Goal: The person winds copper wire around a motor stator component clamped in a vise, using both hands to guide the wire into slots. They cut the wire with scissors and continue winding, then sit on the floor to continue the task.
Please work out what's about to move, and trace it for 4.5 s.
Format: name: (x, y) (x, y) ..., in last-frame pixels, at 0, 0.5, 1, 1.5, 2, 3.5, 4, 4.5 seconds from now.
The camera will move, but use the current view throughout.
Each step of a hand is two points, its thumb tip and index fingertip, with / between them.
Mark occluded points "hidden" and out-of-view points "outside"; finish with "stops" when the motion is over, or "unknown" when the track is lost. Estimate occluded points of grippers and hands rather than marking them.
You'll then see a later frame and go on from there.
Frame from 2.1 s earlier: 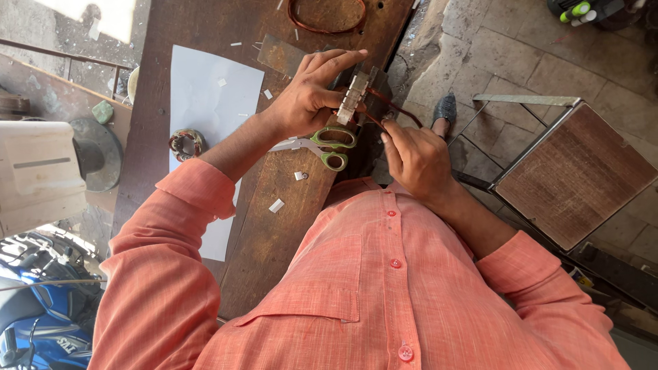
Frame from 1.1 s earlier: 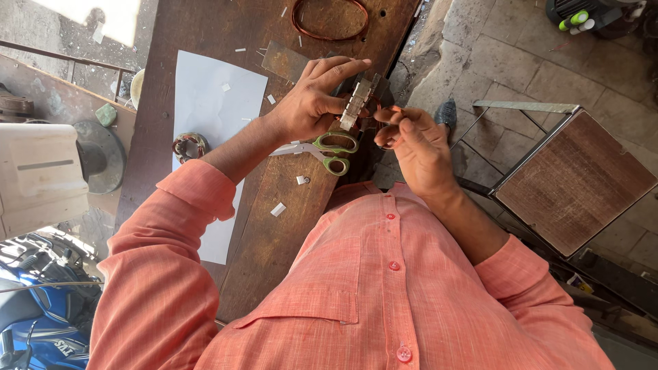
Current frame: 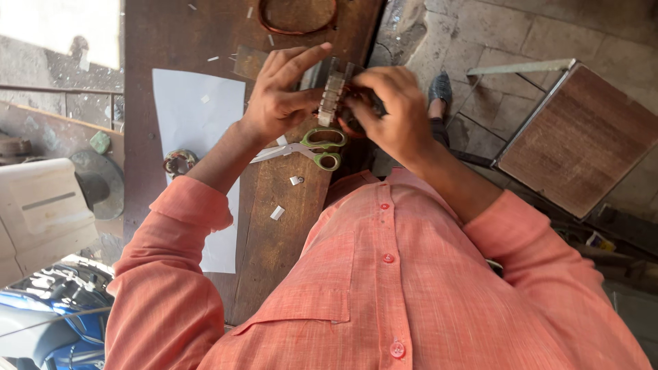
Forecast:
copper wire coil, partly inserted in stator: (350, 115) (341, 114) (338, 117) (335, 113) (355, 98) (328, 111) (348, 104) (356, 101)
left hand: (318, 104)/(326, 97) (317, 87)/(321, 79) (316, 90)/(319, 83) (311, 88)/(314, 83) (313, 105)/(319, 94) (305, 105)/(309, 98) (309, 115)/(316, 105) (306, 147)/(296, 129)
right hand: (352, 98)/(357, 85) (348, 92)/(351, 86) (345, 102)/(349, 91) (343, 90)/(357, 75) (359, 121)/(362, 91) (332, 118)/(335, 109) (351, 126)/(352, 115) (393, 117)/(400, 92)

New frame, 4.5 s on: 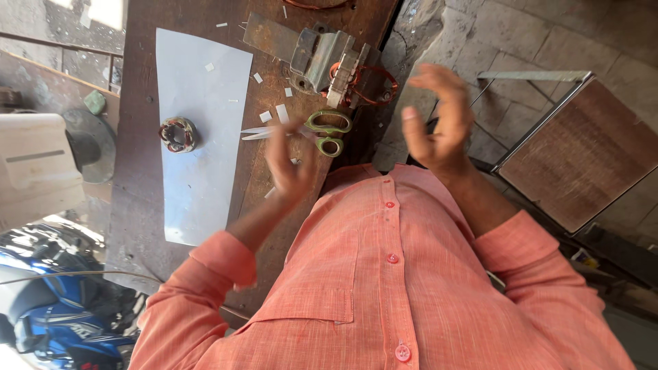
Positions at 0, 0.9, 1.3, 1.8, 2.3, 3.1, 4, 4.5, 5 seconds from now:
copper wire coil, partly inserted in stator: (372, 84) (372, 84) (372, 84) (379, 83) (381, 80) (372, 85) (375, 70) (377, 62) (377, 62)
left hand: (313, 128)/(306, 107) (340, 134)/(339, 130) (323, 143)/(321, 138) (396, 156)/(381, 115) (399, 139)/(389, 99) (398, 107)/(403, 85) (383, 151)/(372, 122) (364, 184)/(366, 169) (376, 148)/(375, 142)
right hand: (412, 106)/(425, 78) (399, 124)/(396, 116) (404, 91)/(416, 47) (402, 101)/(402, 90) (415, 108)/(416, 99) (388, 51)/(388, 40) (478, 36)/(491, 4) (438, 142)/(438, 141) (538, 48)/(591, 24)

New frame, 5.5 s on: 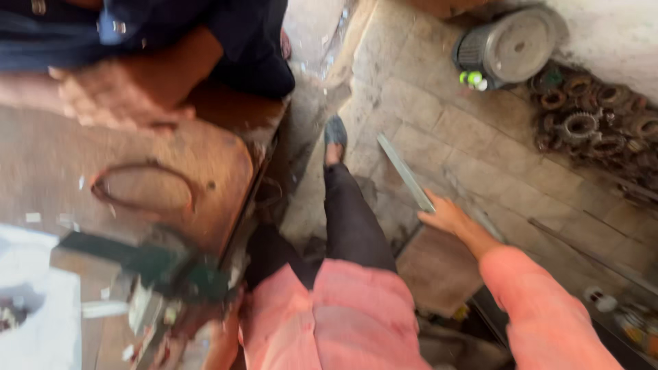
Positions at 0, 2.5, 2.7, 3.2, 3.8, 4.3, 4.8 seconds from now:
left hand: (249, 283)/(253, 275) (233, 284)/(254, 277) (241, 283)/(255, 277) (302, 299)/(263, 294) (310, 322)/(287, 320) outside/(272, 361) (334, 358)/outside
right hand: (400, 209)/(406, 169) (324, 199)/(322, 186) (301, 202)/(296, 185) (302, 252)/(288, 240) (349, 304)/(338, 297) (333, 281)/(325, 274) (312, 262)/(305, 258)

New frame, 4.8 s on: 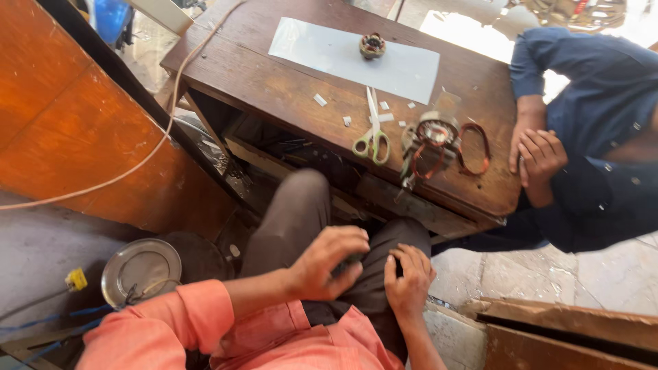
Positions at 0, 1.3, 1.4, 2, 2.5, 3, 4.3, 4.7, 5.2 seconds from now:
left hand: (356, 266)/(362, 247) (395, 177)/(398, 161) (395, 162)/(395, 143) (429, 116)/(446, 118) (421, 149)/(433, 141) (419, 150)/(427, 144) (373, 125)/(372, 106) (390, 191)/(395, 184) (408, 186)/(419, 190)
right hand: (391, 256)/(392, 250) (422, 195)/(445, 178) (411, 192)/(437, 175) (411, 159)/(422, 152) (429, 174)/(437, 172) (417, 176)/(426, 169) (456, 205)/(485, 201) (413, 202)/(447, 189) (445, 185)/(451, 183)

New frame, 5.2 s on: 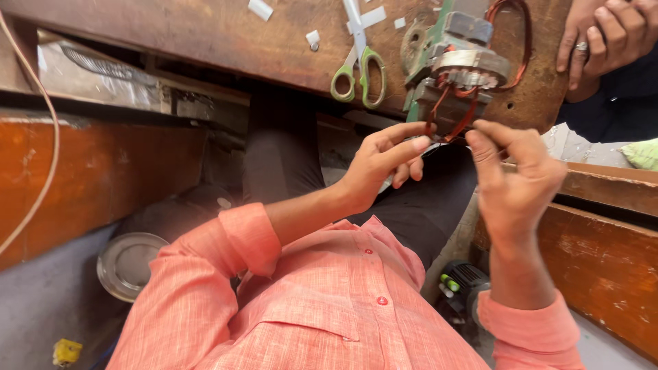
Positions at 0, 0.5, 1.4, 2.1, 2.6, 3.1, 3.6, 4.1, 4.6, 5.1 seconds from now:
copper wire coil, partly inserted in stator: (452, 113) (450, 104) (450, 105) (455, 100) (459, 98) (454, 108) (453, 113) stops
left hand: (421, 140)/(434, 130) (454, 128)/(456, 129) (400, 99)/(382, 73) (401, 88)/(398, 52) (400, 68)/(403, 60) (388, 105)/(384, 89) (442, 112)/(438, 93) (431, 117)/(430, 104) (408, 108)/(401, 102) (427, 142)/(426, 117)
right hand: (473, 132)/(482, 128) (465, 122)/(481, 109) (414, 138)/(457, 113) (434, 127)/(451, 107) (436, 131)/(460, 103) (430, 141)/(487, 119) (434, 142)/(493, 121) (432, 144)/(488, 122) (436, 145)/(483, 126) (431, 149)/(479, 130)

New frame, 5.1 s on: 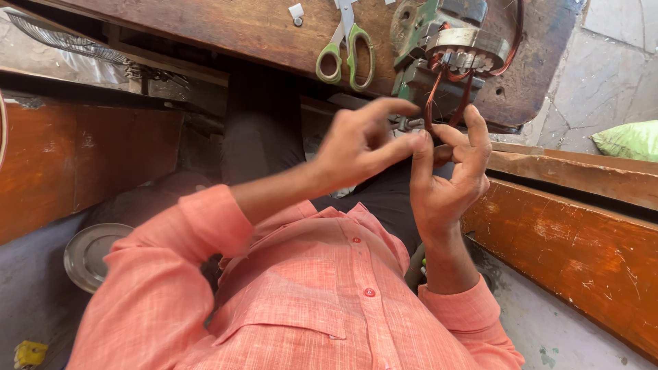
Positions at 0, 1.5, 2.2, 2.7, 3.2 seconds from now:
copper wire coil, partly inserted in stator: (447, 99) (440, 83) (435, 77) (442, 84) (439, 107)
left hand: (417, 128)/(416, 100) (406, 103)/(416, 82) (468, 37)/(464, 31) (456, 37)/(450, 59) (461, 56)/(457, 60)
right hand: (420, 134)/(470, 115) (430, 90)/(441, 97) (423, 95)/(425, 100) (426, 100)/(432, 107) (429, 119)/(433, 123)

